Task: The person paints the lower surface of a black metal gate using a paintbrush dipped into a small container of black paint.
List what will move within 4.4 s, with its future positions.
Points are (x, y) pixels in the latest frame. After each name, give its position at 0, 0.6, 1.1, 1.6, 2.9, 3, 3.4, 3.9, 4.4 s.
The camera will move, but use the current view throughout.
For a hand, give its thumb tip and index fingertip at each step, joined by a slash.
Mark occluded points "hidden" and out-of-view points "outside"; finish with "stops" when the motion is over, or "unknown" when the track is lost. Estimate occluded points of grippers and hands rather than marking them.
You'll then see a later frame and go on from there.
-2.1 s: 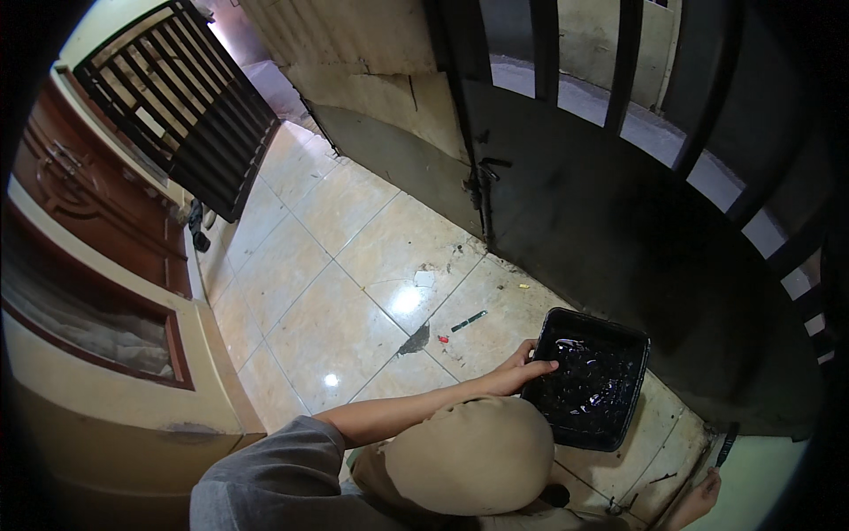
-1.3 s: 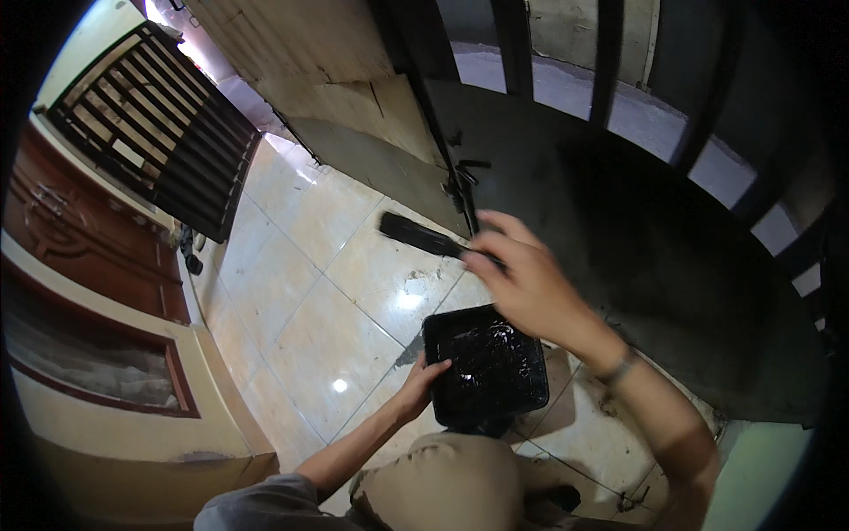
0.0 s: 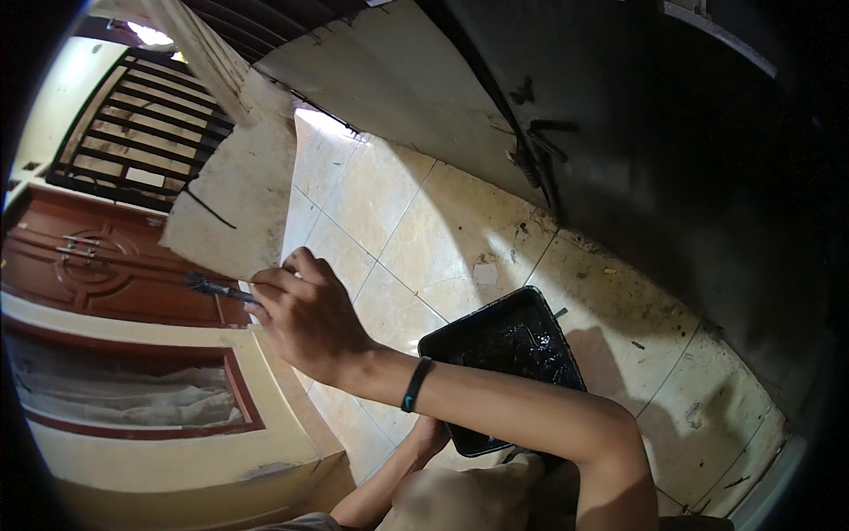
black plastic paint tray: (504, 361) (492, 362) (541, 352) (668, 432) (720, 477) (719, 475) (723, 469) (717, 475) (718, 465)
paintbrush with orange-tipped handle: (236, 293) (223, 310) (311, 264) (720, 456) outside outside outside outside outside
beige flexible cover sheet: (241, 186) (236, 181) (299, 144) (358, 74) stops
left hand: (448, 391)/(464, 379) (440, 404)/(454, 390) (481, 382)/(489, 362) (651, 420)/(647, 379) (724, 465)/(724, 432) (724, 464)/(725, 428) (726, 460)/(725, 419) (723, 458)/(715, 423) (723, 454)/(720, 418)
right hand: (259, 310)/(261, 293) (246, 323)/(250, 310) (337, 288)/(345, 281) (721, 485)/(733, 457) outside outside outside outside outside

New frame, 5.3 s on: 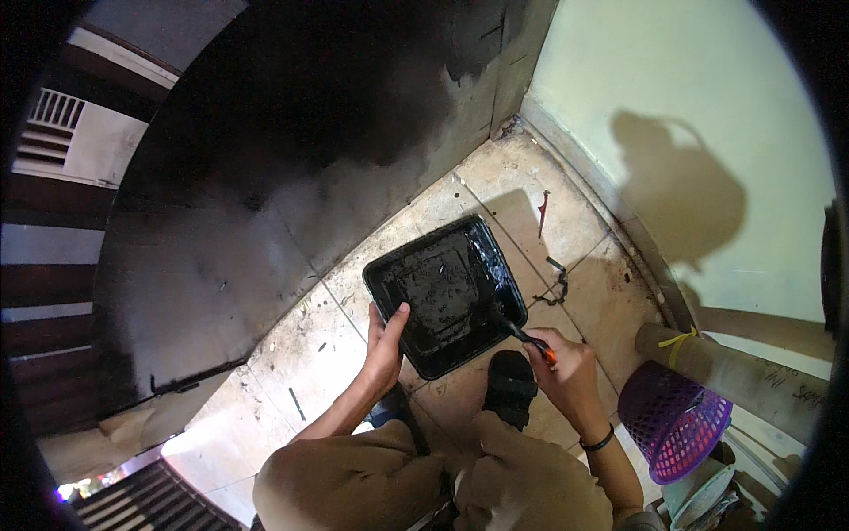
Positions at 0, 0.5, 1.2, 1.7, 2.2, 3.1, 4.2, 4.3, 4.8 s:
black plastic paint tray: (444, 296) (444, 286) (430, 291) (379, 335) (358, 339) (347, 342) (332, 348) stops
paintbrush with orange-tipped handle: (520, 335) (510, 323) (511, 241) (479, 183) (480, 132) (418, 228) (457, 191) (469, 181) (408, 233)
left hand: (405, 305)/(381, 300) (402, 306)/(394, 288) (387, 310)/(391, 299) (336, 355)/(349, 344) (317, 363)/(334, 348) (306, 370)/(323, 353) (289, 375)/(308, 357) stops
right hand: (533, 347)/(535, 334) (540, 349)/(541, 336) (534, 269)/(526, 272) (491, 194)/(494, 201) (505, 163)/(495, 173) (431, 236)/(437, 244) (462, 203)/(464, 215) (469, 199)/(470, 211) (413, 240)/(420, 252)

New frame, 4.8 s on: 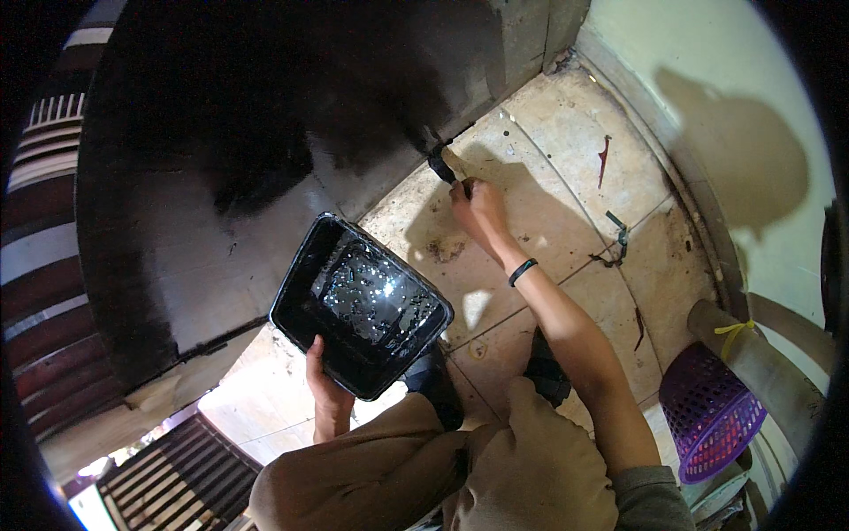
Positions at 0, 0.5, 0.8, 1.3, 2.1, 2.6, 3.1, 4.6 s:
paintbrush with orange-tipped handle: (450, 175) (519, 129) (511, 101) (498, 110) (486, 114) (516, 124) (514, 113) (451, 173)
right hand: (456, 183)/(464, 197) (526, 139)/(529, 153) (530, 126)/(521, 135) (519, 132)/(516, 140) (507, 134)/(506, 147) (529, 135)/(527, 146) (536, 130)/(530, 141) (466, 187)/(469, 196)

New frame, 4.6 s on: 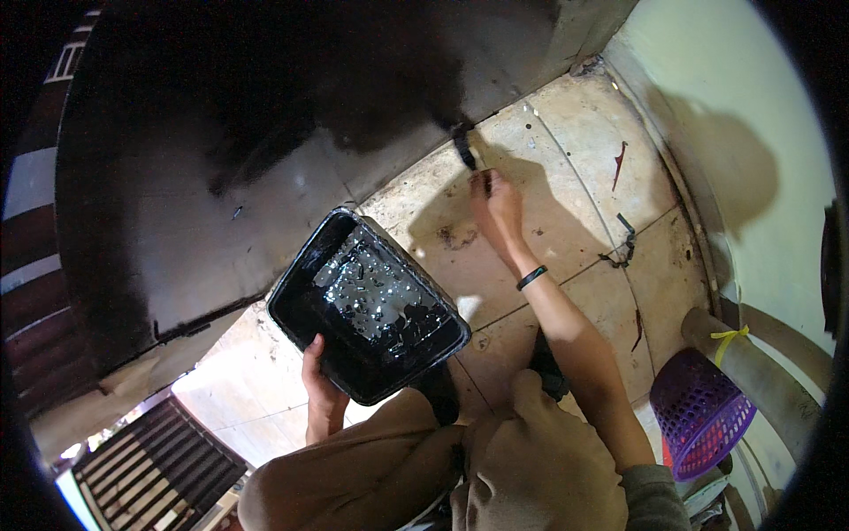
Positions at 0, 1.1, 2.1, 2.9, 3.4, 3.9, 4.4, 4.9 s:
black plastic paint tray: (367, 305) (370, 306) (351, 315) (354, 314) (359, 308) (365, 304) stops
paintbrush with orange-tipped handle: (470, 158) (466, 145) (527, 145) (518, 131) (562, 112) (571, 95) (574, 63) (596, 42)
right hand: (484, 174)/(485, 184) (484, 163)/(485, 178) (534, 159)/(528, 171) (525, 142)/(526, 158) (570, 121)/(566, 133) (588, 118)/(580, 127) (599, 89)/(582, 94) (606, 68)/(603, 65)

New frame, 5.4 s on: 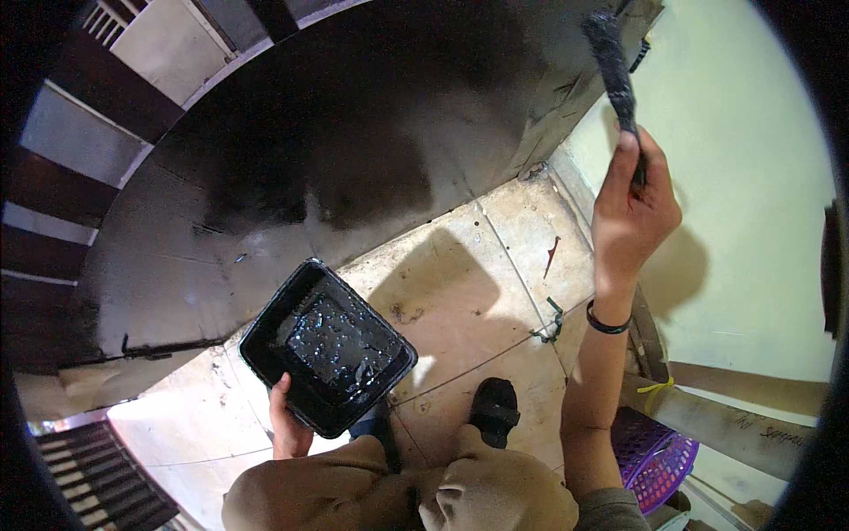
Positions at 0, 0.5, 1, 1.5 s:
paintbrush with orange-tipped handle: (621, 96) (548, 156) (541, 182) (516, 192)
right hand: (625, 137)/(626, 128) (557, 172)/(560, 176) (554, 197)/(556, 201) (525, 210)/(525, 215)

